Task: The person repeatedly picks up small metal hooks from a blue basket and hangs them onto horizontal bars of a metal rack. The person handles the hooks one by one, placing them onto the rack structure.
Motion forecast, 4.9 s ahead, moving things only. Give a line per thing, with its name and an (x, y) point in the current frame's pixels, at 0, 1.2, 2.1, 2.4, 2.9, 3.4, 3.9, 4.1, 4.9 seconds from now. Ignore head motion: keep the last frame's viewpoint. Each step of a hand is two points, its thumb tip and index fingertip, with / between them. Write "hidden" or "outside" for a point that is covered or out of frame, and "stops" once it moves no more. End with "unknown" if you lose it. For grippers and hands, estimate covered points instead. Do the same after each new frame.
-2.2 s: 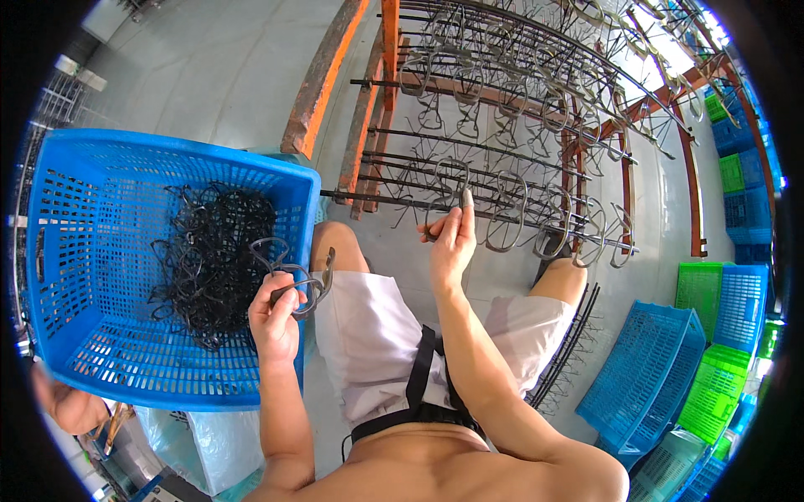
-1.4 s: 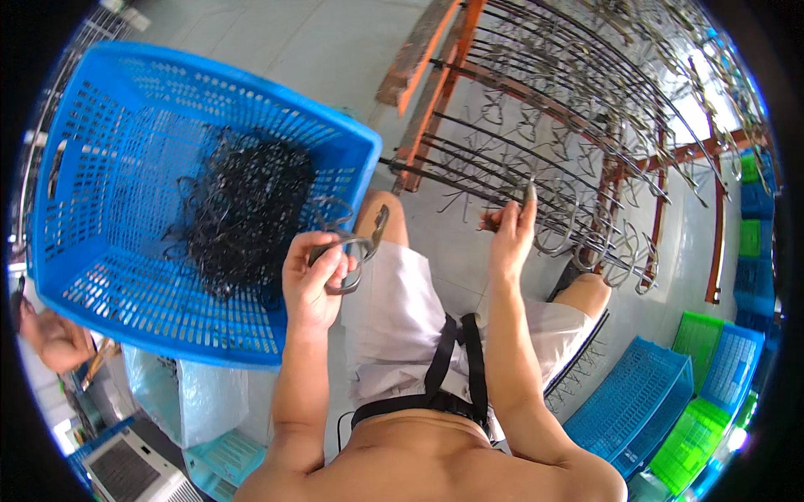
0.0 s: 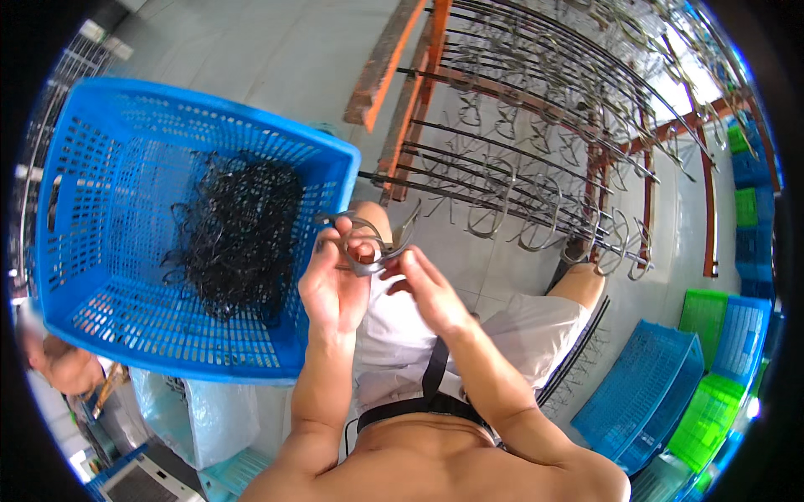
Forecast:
dark eyeglass-shaped frame: (387, 248) (460, 196) (437, 178) (427, 176) (428, 175) (449, 189) hidden hidden hidden
dark eyeglass-shaped frame: (352, 233) (384, 155) (380, 173) (380, 179) (380, 176) (370, 188) (357, 204) (359, 221) (478, 289)
left hand: (320, 247)/(333, 237) (424, 197)/(410, 192) (413, 188)/(405, 189) (404, 186)/(408, 191) (404, 182)/(410, 188) (417, 174)/(411, 177) (371, 223)/(359, 208) (365, 242)/(365, 229) (457, 305)/(458, 300)
right hand: (408, 251)/(389, 257) (464, 186)/(467, 179) (440, 183)/(453, 172) (425, 185)/(439, 170) (428, 184)/(441, 167) (446, 172)/(454, 165) (434, 214)/(444, 209) (433, 215)/(442, 210) (484, 283)/(507, 252)

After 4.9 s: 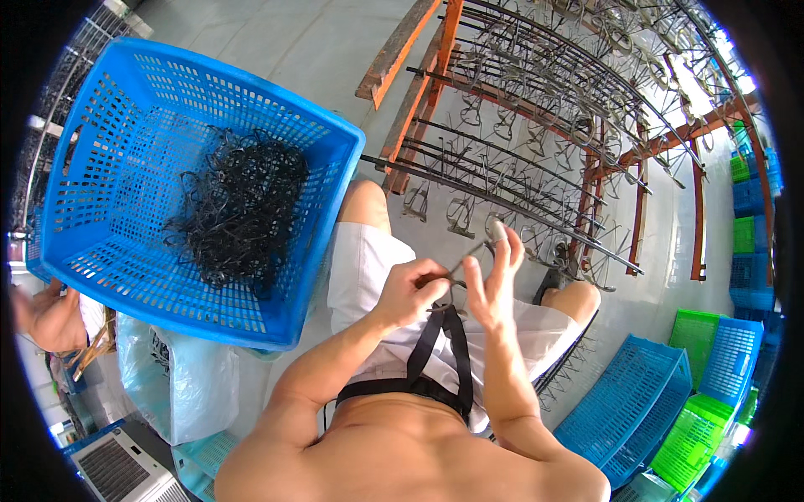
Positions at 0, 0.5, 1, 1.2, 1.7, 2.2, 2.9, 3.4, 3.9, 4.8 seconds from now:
dark eyeglass-shaped frame: (462, 266) (521, 270) (641, 279) (638, 279) (641, 289) (633, 272) (632, 257) (630, 252) (622, 242) (629, 254)
left hand: (442, 281)/(443, 277) (455, 176)/(446, 170) (430, 166)/(419, 166) (431, 166)/(417, 166) (449, 180)/(441, 167) (373, 219)/(367, 201) (267, 237)/(257, 231) (242, 201)/(236, 202) (257, 172)/(254, 168) (484, 243)/(484, 259)
right hand: (469, 260)/(492, 232) (532, 278)/(527, 261) (645, 292)/(642, 290) (641, 290)/(637, 287) (644, 300)/(641, 298) (639, 278)/(635, 276) (638, 269)/(636, 266) (637, 262)/(633, 255) (627, 251)/(624, 246) (563, 273)/(583, 253)

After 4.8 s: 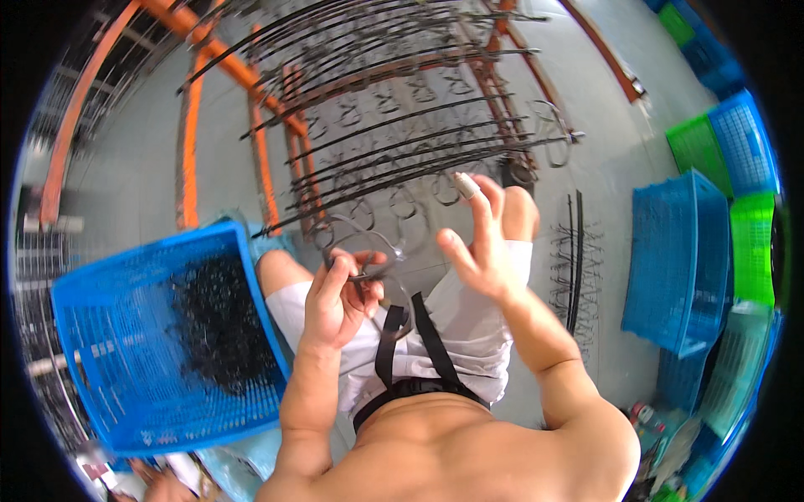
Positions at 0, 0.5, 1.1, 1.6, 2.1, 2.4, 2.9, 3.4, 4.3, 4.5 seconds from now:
dark eyeglass-shaped frame: (364, 245) (531, 166) (514, 144) (505, 144) (498, 138) (509, 137) (506, 133) (508, 136) (512, 143) (512, 143)
dark eyeglass-shaped frame: (381, 291) (428, 258) (397, 261) (396, 265) (398, 265) (400, 266) (385, 266) (372, 276) (477, 165) (469, 153)
left hand: (337, 260)/(349, 271) (420, 273)/(418, 254) (370, 258)/(369, 241) (377, 264)/(378, 247) (380, 264)/(381, 247) (379, 263)/(384, 246) (372, 272)/(379, 262) (366, 276)/(371, 267) (239, 297)/(235, 295) (248, 341)/(231, 342)
right hand: (453, 221)/(464, 184) (526, 182)/(521, 172) (521, 143)/(520, 131) (512, 143)/(509, 130) (505, 142)/(505, 131) (511, 138)/(513, 126) (511, 132)/(520, 132) (497, 120)/(512, 146) (491, 173)/(486, 170) (492, 162)/(490, 154)

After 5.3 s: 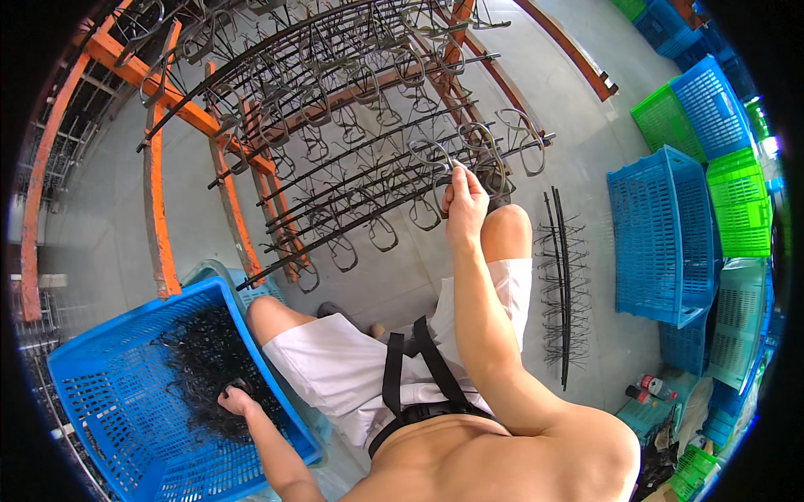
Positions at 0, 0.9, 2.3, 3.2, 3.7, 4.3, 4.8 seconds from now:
dark eyeglass-shaped frame: (433, 176) (421, 187) (427, 168) (431, 179) stops
dark eyeglass-shaped frame: hidden hidden (232, 363) (375, 282) (397, 200) (378, 201) (369, 205)
dark eyeglass-shaped frame: hidden hidden (210, 357) (343, 320) (348, 340) (368, 342) (358, 335)
dark eyeglass-shaped frame: hidden hidden (200, 355) (323, 318) (332, 323) (345, 321) (326, 316)
left hand: (226, 388)/(223, 390) (228, 369)/(214, 368) (196, 371)/(202, 357) (344, 326)/(347, 315) (348, 333)/(313, 311) (358, 342)/(352, 324) (351, 335)/(340, 326)
right hand: (458, 170)/(449, 165) (432, 176)/(432, 163) (430, 169)/(437, 156) (380, 303)/(367, 280) (418, 203)/(415, 194) (402, 195)/(393, 185) (379, 201)/(382, 186)

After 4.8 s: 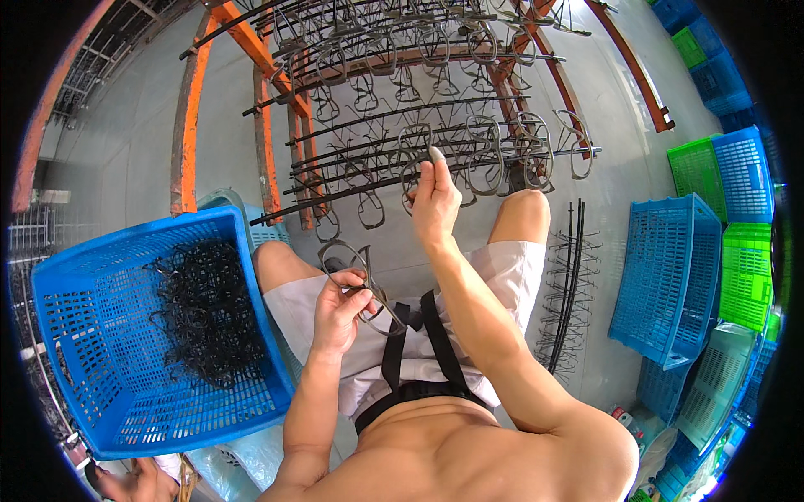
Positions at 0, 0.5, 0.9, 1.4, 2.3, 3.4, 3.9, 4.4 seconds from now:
dark eyeglass-shaped frame: (416, 166) (419, 166) (416, 166) (414, 167) (429, 165) hidden (435, 166) (435, 166)
dark eyeglass-shaped frame: (374, 296) (376, 284) (379, 286) (377, 290) (379, 286) (344, 258) (386, 188) (382, 179)
dark eyeglass-shaped frame: (345, 270) (338, 261) (342, 264) (345, 267) (344, 268) (315, 270) (278, 272) (316, 264)
left hand: (367, 295)/(358, 284) (365, 284)/(356, 273) (367, 286)/(358, 275) (369, 287)/(361, 276) (366, 286)/(362, 276) (322, 266)/(326, 261) (251, 247)/(262, 241) (313, 270)/(308, 254)
right hand: (427, 165)/(431, 151) (426, 170)/(435, 152) (426, 168)/(432, 152) (420, 168)/(426, 152) (433, 164)/(441, 146) (358, 254)/(354, 243) (406, 193)/(403, 180) (396, 172)/(392, 165)

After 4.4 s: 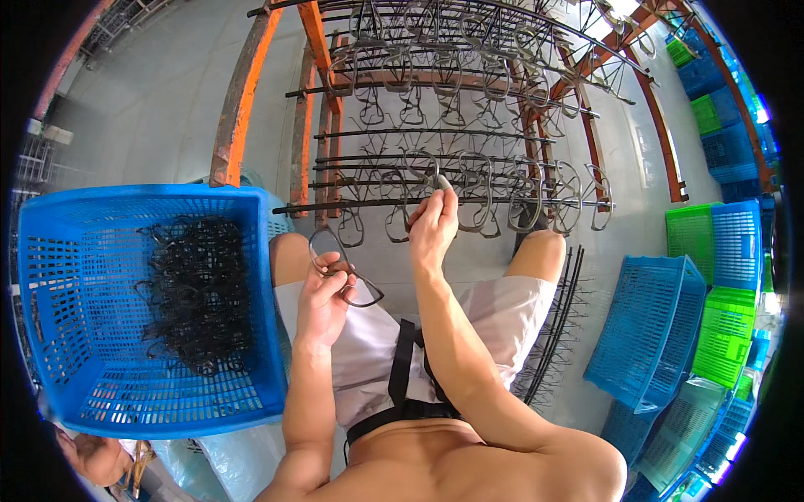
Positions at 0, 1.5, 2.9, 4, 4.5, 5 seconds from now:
dark eyeglass-shaped frame: (343, 267) (337, 265) (368, 195) (361, 193) (358, 194) (377, 199)
left hand: (340, 273)/(336, 256) (338, 276)/(333, 263) (342, 199)/(344, 197) (334, 198)/(344, 197) (341, 198)/(349, 202) (358, 164)/(364, 180)
right hand: (438, 192)/(433, 183) (420, 188)/(427, 176) (382, 200)/(388, 188) (369, 195)/(376, 181) (362, 197)/(373, 180) (375, 191)/(374, 192)

